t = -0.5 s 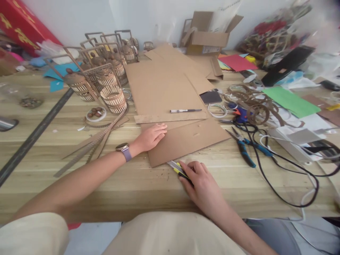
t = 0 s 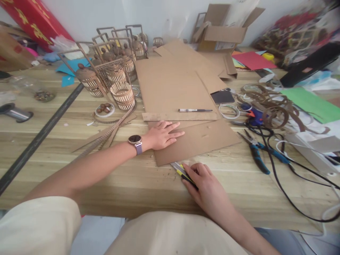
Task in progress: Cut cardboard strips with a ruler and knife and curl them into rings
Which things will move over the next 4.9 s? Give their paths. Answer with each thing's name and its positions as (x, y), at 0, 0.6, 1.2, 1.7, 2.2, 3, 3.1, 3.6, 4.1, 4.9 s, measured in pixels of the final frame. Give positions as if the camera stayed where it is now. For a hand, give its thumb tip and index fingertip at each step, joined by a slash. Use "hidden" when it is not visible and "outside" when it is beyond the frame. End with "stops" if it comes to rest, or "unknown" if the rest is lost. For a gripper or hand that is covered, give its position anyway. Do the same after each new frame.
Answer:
yellow and black utility knife: (184, 175) (180, 175) (179, 175) (178, 172) (178, 172) (175, 180) (178, 180) (187, 180) stops
large cardboard sheet: (181, 116) (181, 116) (181, 116) (181, 116) (181, 116) (181, 116) (181, 116) (181, 116) (174, 109) (176, 110)
left hand: (175, 140)/(183, 134) (175, 140)/(184, 133) (175, 140)/(184, 134) (175, 141)/(185, 135) (175, 142)/(184, 136) (175, 142)/(182, 135) (173, 138)/(178, 130) (149, 154)/(143, 167) (160, 161)/(163, 163) (146, 160)/(151, 162)
right hand: (186, 181)/(180, 167) (183, 180)/(176, 169) (181, 178)/(173, 169) (182, 177)/(174, 168) (183, 177)/(176, 168) (181, 191)/(174, 174) (183, 185)/(176, 167) (198, 150)/(190, 147) (188, 145)/(180, 142) (219, 135)/(204, 128)

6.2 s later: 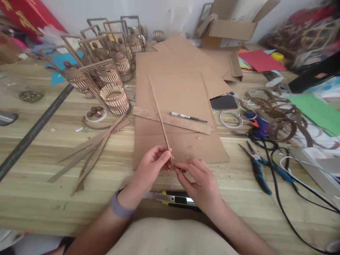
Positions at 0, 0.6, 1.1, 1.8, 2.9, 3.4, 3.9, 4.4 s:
narrow cardboard strip: (161, 123) (158, 126) (156, 122) (159, 121) (190, 140) (184, 132) (181, 134) (179, 133)
left hand: (174, 151)/(172, 153) (173, 152)/(170, 154) (172, 153)/(167, 155) (175, 155)/(171, 154) (167, 171)/(170, 178) (172, 169)/(173, 179) (175, 173)/(174, 183) (174, 174)/(176, 183)
right hand: (178, 168)/(175, 168) (179, 170)/(176, 170) (179, 170)/(175, 170) (182, 170)/(180, 176) (180, 173)/(174, 177) (179, 171)/(174, 168) (182, 171)/(179, 174) (186, 171)/(184, 176)

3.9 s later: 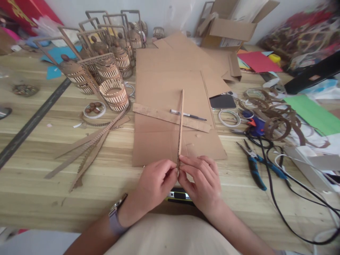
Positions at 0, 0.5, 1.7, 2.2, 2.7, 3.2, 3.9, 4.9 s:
left hand: (175, 169)/(174, 179) (174, 170)/(176, 179) (176, 169)/(176, 178) (176, 170)/(178, 178) (178, 166)/(185, 170) (181, 165)/(185, 170) (180, 168)/(185, 175) (186, 171)/(187, 178)
right hand: (182, 167)/(180, 170) (186, 167)/(185, 172) (180, 169)/(172, 168) (181, 166)/(177, 168) (178, 168)/(174, 171) (181, 167)/(177, 170) (183, 167)/(179, 171) (187, 169)/(183, 172)

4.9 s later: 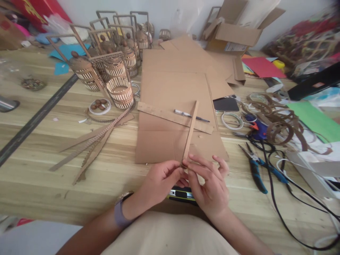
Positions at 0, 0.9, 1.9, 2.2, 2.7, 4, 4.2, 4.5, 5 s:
narrow cardboard strip: (191, 134) (190, 135) (187, 135) (184, 133) (186, 136) (185, 136) (183, 136) (184, 138) (172, 131)
left hand: (190, 169)/(190, 176) (189, 171)/(191, 180) (189, 170)/(192, 173) (186, 166)/(189, 171) (187, 171)/(192, 177) (186, 169)/(188, 177) (183, 170)/(184, 179) (184, 173)/(186, 182) (170, 149)/(171, 154)
right hand: (190, 167)/(187, 170) (194, 168)/(190, 171) (191, 169)/(187, 171) (186, 167)/(184, 170) (192, 167)/(188, 169) (185, 168)/(184, 166) (185, 168)/(183, 168) (189, 169)/(185, 171) (175, 201)/(173, 184)

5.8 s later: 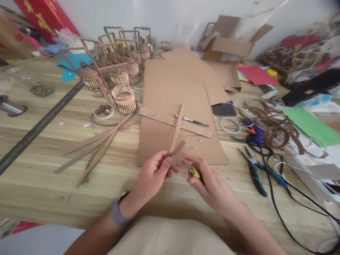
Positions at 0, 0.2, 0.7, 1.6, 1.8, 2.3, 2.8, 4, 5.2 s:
yellow and black utility knife: (195, 174) (205, 187) (200, 196) (192, 174) (191, 174) (191, 173) (193, 172) (199, 183) (199, 183)
narrow cardboard strip: (176, 135) (174, 133) (174, 133) (178, 133) (182, 134) (179, 137) (181, 137) (194, 132) (186, 140)
left hand: (173, 155)/(175, 161) (172, 152)/(173, 154) (172, 153)/(174, 155) (174, 161)/(178, 164) (175, 162)/(180, 167) (176, 165)/(181, 171) (179, 166)/(183, 171) (178, 170)/(180, 176) (180, 171)/(180, 179)
right hand: (190, 175)/(185, 162) (207, 152)/(192, 160) (195, 173)/(191, 175) (185, 179)/(181, 154) (186, 175)/(177, 154) (186, 174)/(175, 158) (187, 172)/(175, 158) (186, 173)/(180, 165) (187, 173)/(182, 174)

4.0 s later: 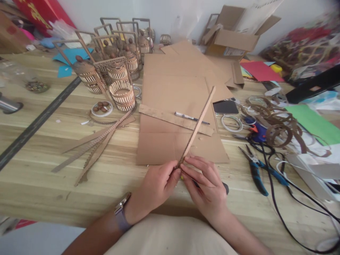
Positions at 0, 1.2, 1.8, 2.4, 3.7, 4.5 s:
narrow cardboard strip: (195, 131) (187, 139) (189, 142) (189, 143) (190, 144) (188, 142)
left hand: (178, 169)/(180, 176) (180, 170)/(180, 178) (180, 172)/(181, 184) (182, 172)/(181, 185) (184, 173)/(184, 186) (181, 170)/(183, 180)
right hand: (186, 173)/(180, 165) (187, 173)/(182, 174) (193, 171)/(187, 174) (189, 172)/(185, 176) stops

